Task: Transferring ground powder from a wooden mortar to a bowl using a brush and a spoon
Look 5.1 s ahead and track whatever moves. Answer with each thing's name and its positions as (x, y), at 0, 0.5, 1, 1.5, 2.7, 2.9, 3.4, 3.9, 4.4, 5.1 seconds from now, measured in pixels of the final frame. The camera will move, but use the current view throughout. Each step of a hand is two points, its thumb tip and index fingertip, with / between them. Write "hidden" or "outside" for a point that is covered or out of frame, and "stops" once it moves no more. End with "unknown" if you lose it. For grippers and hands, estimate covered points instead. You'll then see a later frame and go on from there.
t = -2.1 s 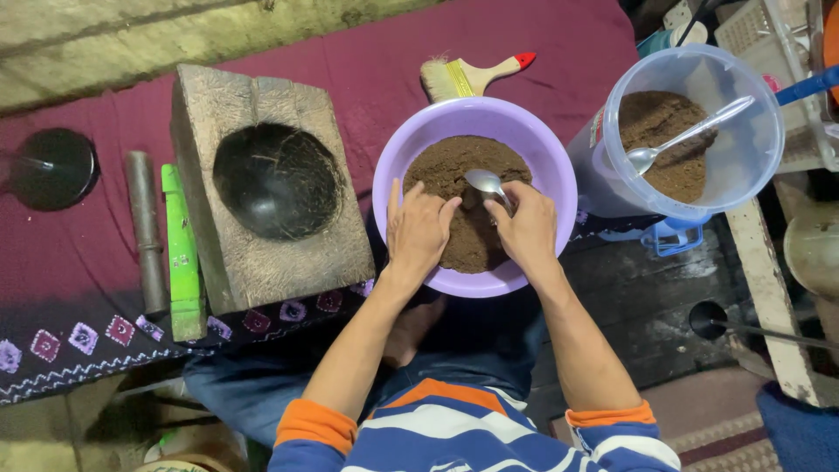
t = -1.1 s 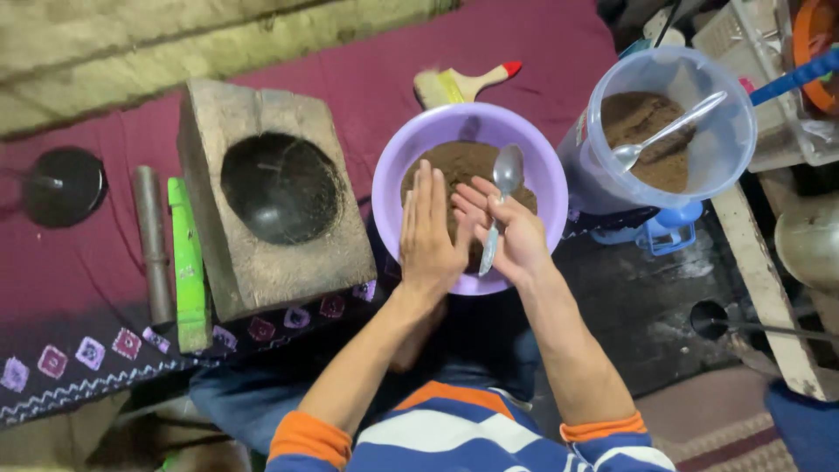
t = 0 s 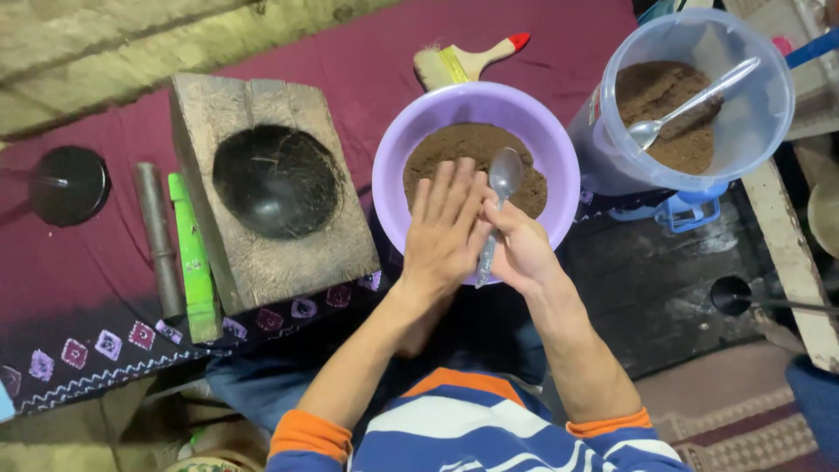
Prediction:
small metal spoon: (497, 212) (502, 185) (487, 194) (492, 184) (487, 185) (491, 167) (499, 171) (502, 180) (496, 180) (452, 184)
left hand: (493, 219)/(483, 172) (458, 226)/(443, 222) (470, 278)/(441, 259) (472, 290)/(434, 272) stops
right hand: (486, 200)/(472, 185) (505, 191)/(502, 184) (500, 203)/(498, 201) (506, 193)/(505, 190) (503, 188)/(499, 177) (511, 178)/(504, 166) (519, 182)/(512, 171) (520, 187)/(517, 184) (513, 186)/(508, 185) (463, 191)/(460, 188)

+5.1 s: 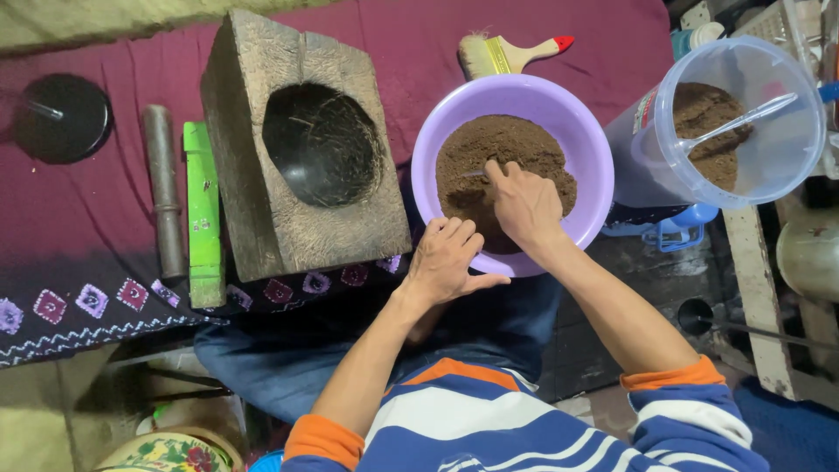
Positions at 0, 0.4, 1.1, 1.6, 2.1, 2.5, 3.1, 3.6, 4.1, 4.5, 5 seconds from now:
small metal spoon: (490, 174) (503, 173) (507, 175) (510, 187) (529, 180) (513, 186) (529, 191) (522, 175) (525, 183) (522, 185) (538, 188)
right hand: (501, 182)/(497, 180) (497, 173)/(512, 182) (496, 171)/(523, 178) (504, 185)/(526, 184) (519, 176)/(547, 177) (509, 183)/(526, 185) (508, 187)/(539, 188) (508, 170)/(536, 173) (519, 176)/(537, 183) (506, 180)/(531, 185) (530, 184)/(544, 189)

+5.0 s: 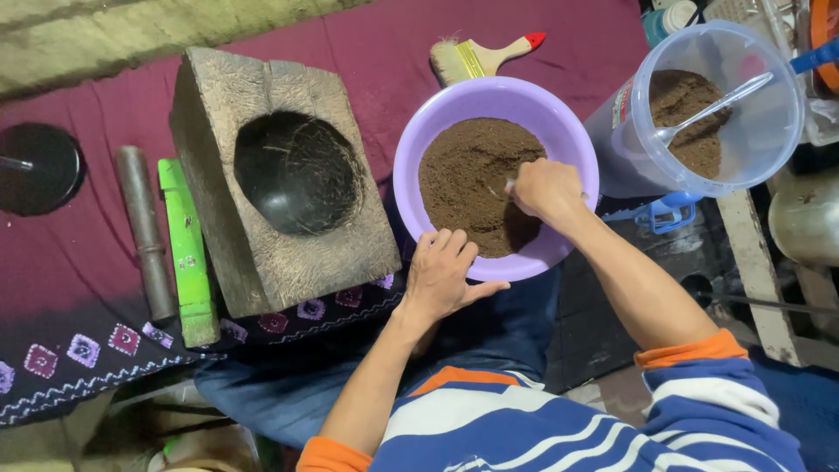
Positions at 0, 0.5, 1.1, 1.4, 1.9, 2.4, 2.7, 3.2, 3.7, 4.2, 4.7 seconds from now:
small metal spoon: (526, 189) (508, 180) (514, 202) (507, 173) (545, 200) (514, 176) (553, 211) (522, 188) (495, 226) (484, 222) (481, 217)
left hand: (509, 284)/(466, 265) (510, 283)/(466, 264) (507, 287)/(465, 266) (508, 286)/(464, 266) (509, 285)/(466, 266) (511, 284)/(470, 266) (510, 282)/(470, 265) (508, 283)/(468, 265) (498, 275)/(456, 264) (503, 264)/(459, 264) (502, 260)/(459, 264)
right hand: (517, 186)/(533, 189) (504, 175)/(520, 175) (498, 204)/(524, 195) (491, 171)/(519, 171) (532, 205)/(554, 205) (503, 179)/(519, 172) (548, 207)/(564, 207) (512, 188)/(527, 186) (484, 224)/(502, 228) (480, 211)/(492, 217) (479, 206)/(488, 209)

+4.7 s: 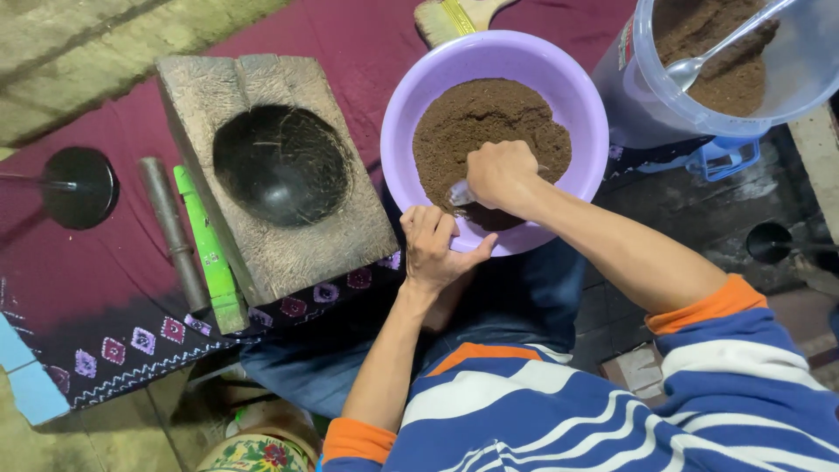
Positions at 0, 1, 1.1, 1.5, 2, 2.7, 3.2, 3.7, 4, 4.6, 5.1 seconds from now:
small metal spoon: (484, 187) (484, 181) (479, 175) (477, 168) (491, 133) (526, 150) (507, 154) (500, 155) (491, 155) (474, 163) (520, 152)
right hand: (480, 176)/(492, 178) (478, 173)/(496, 178) (469, 169)/(490, 170) (477, 157)/(491, 161) (485, 135)/(512, 121) (511, 158)/(541, 141) (496, 152)/(519, 141) (487, 150)/(504, 142) (482, 156)/(506, 144) (463, 160)/(485, 154) (510, 153)/(537, 136)

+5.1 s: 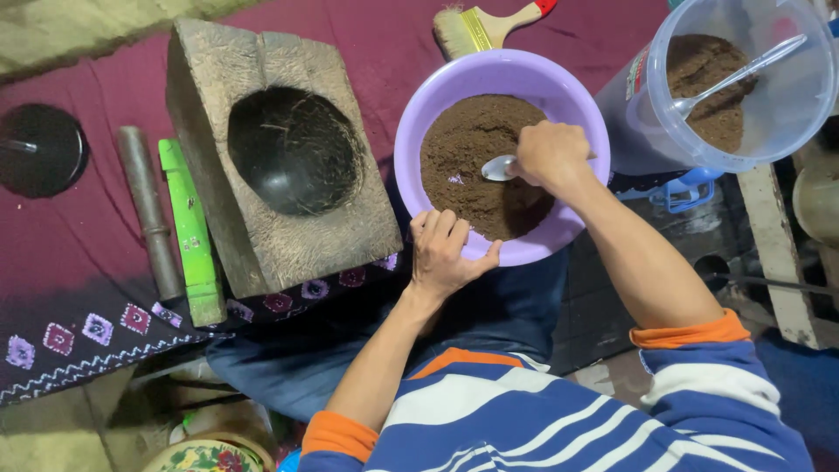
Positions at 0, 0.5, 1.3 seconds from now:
small metal spoon: (523, 165) (507, 157) (517, 174)
right hand: (514, 165)/(540, 152) (496, 155)/(520, 149) (514, 163)/(526, 171)

